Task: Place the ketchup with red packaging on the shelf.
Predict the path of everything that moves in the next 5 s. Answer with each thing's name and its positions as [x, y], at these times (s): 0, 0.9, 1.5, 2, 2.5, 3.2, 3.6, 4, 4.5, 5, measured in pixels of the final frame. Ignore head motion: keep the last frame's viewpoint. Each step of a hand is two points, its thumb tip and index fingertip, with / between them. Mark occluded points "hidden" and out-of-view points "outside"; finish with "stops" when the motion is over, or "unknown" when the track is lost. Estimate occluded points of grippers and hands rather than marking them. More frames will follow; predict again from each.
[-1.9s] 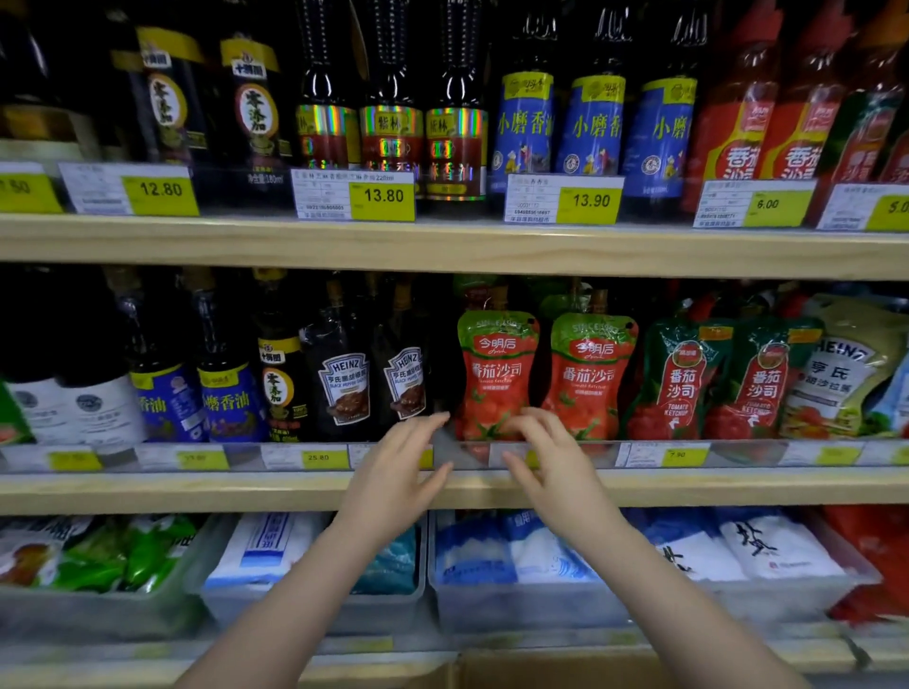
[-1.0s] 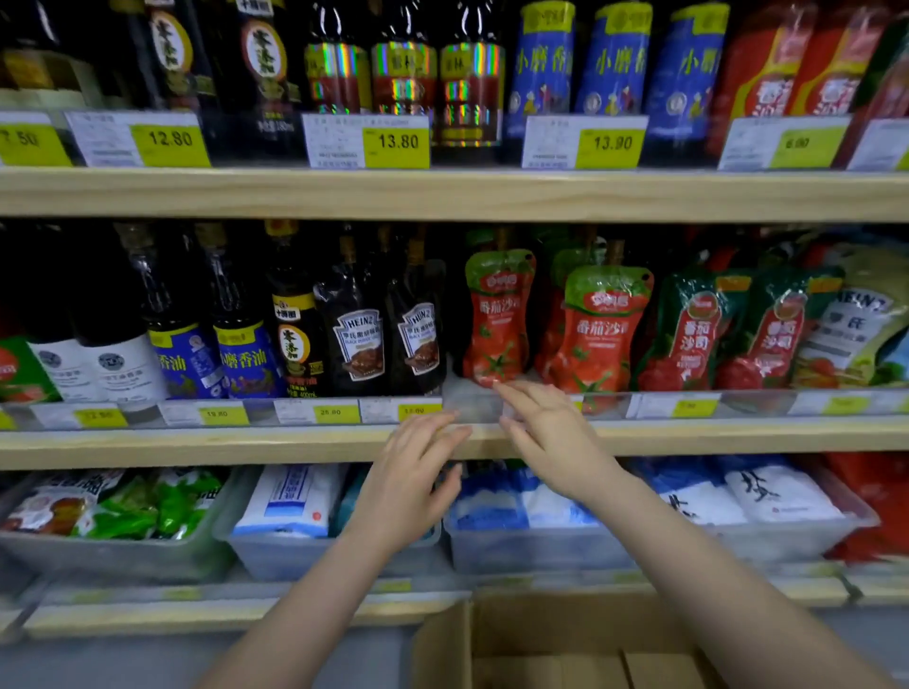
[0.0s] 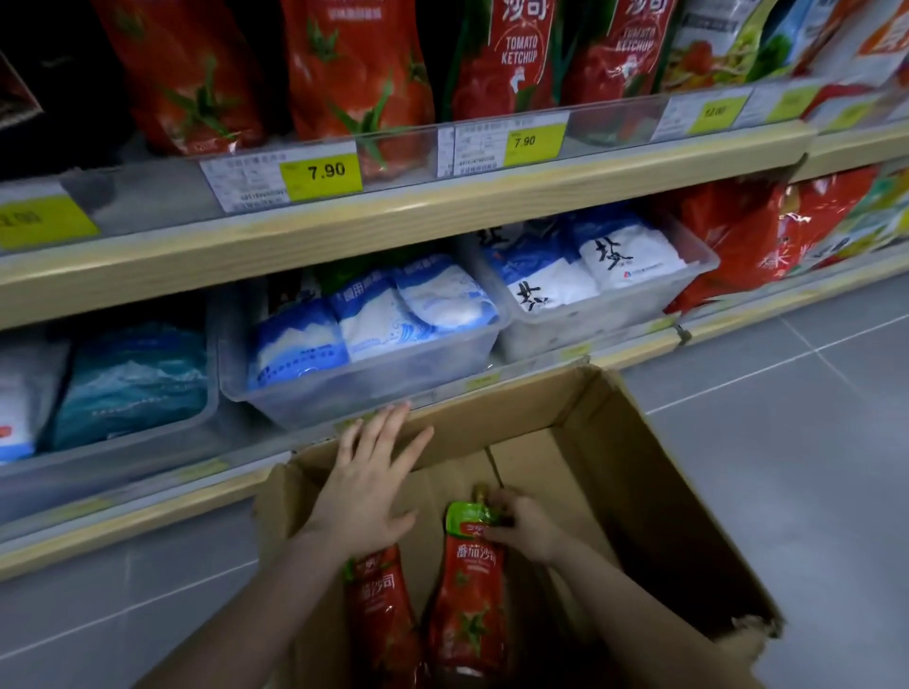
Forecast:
red ketchup pouch with green top: [469, 591] [469, 478] [333, 418] [309, 385] outside [220, 46] [215, 46] [216, 42] [225, 54] [226, 44]
left hand: [415, 516]/[423, 429] [420, 492]/[401, 395] [372, 474]/[359, 410] [330, 453]/[311, 391] [133, 88]/outside [176, 79]/[134, 27] [160, 72]/[130, 37] [152, 159]/[146, 90] [144, 142]/[155, 82] [143, 111]/[159, 52]
right hand: [481, 530]/[490, 496] [468, 438]/[479, 429] [362, 310]/[349, 348] [297, 351]/[273, 330] outside [160, 5]/outside outside [242, 136]/[175, 75] [240, 111]/[175, 69] [229, 98]/[177, 52]

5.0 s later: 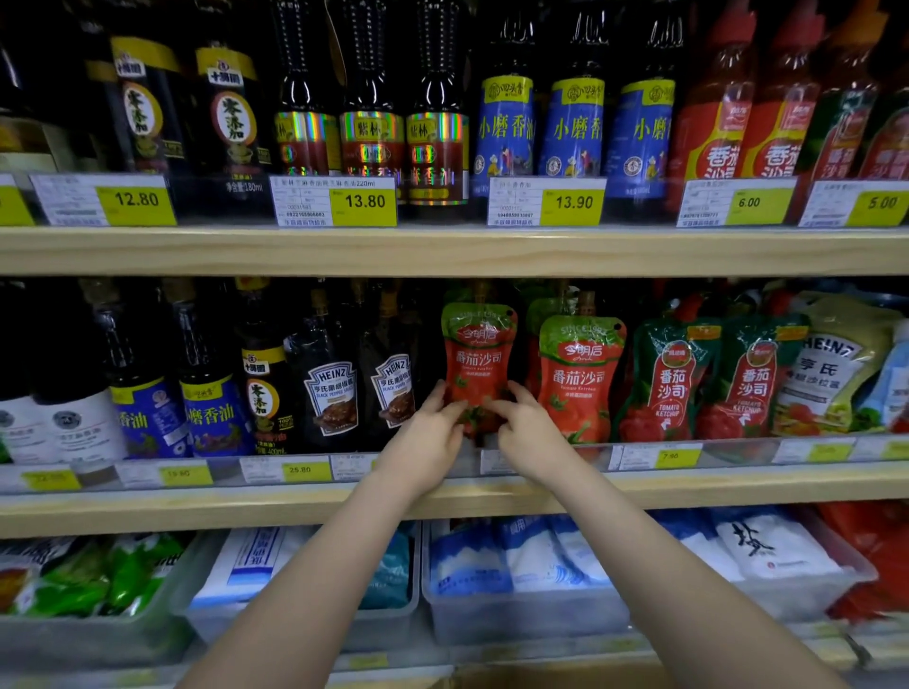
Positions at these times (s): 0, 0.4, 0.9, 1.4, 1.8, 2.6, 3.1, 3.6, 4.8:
red ketchup pouch with green top: outside outside outside outside outside [528, 653] [531, 625] [506, 388] [490, 383]
left hand: [461, 420]/[471, 392] [461, 645]/[471, 615] outside outside outside/[462, 672] [540, 682]/[528, 626] [529, 656]/[520, 605] [504, 427]/[494, 391] [481, 472]/[473, 431]
right hand: [505, 421]/[481, 394] [555, 635]/[521, 597] outside outside outside [518, 553]/[515, 553] [523, 597]/[520, 564] [495, 395]/[503, 366] [546, 453]/[563, 419]

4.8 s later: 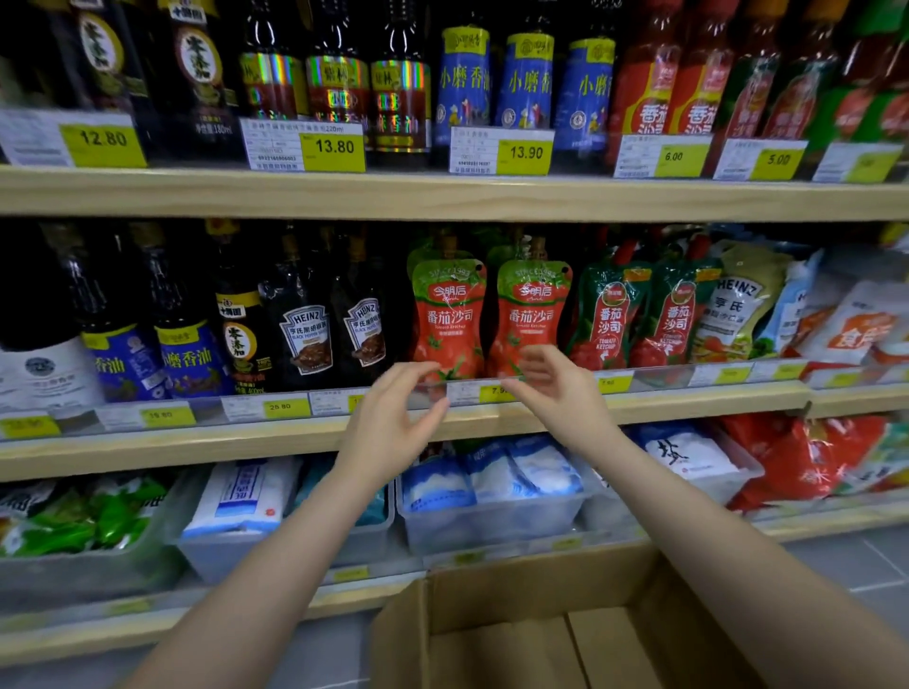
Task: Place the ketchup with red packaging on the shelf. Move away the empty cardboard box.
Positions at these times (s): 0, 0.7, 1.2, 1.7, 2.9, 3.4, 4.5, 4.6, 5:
open brown cardboard box: [554, 625] [554, 625] [554, 625] outside hidden hidden hidden hidden hidden
left hand: [447, 395]/[440, 362] [624, 572]/[613, 530] outside outside unknown
right hand: [502, 378]/[517, 350] [709, 582]/[703, 539] outside/[801, 688] outside/[753, 649] unknown

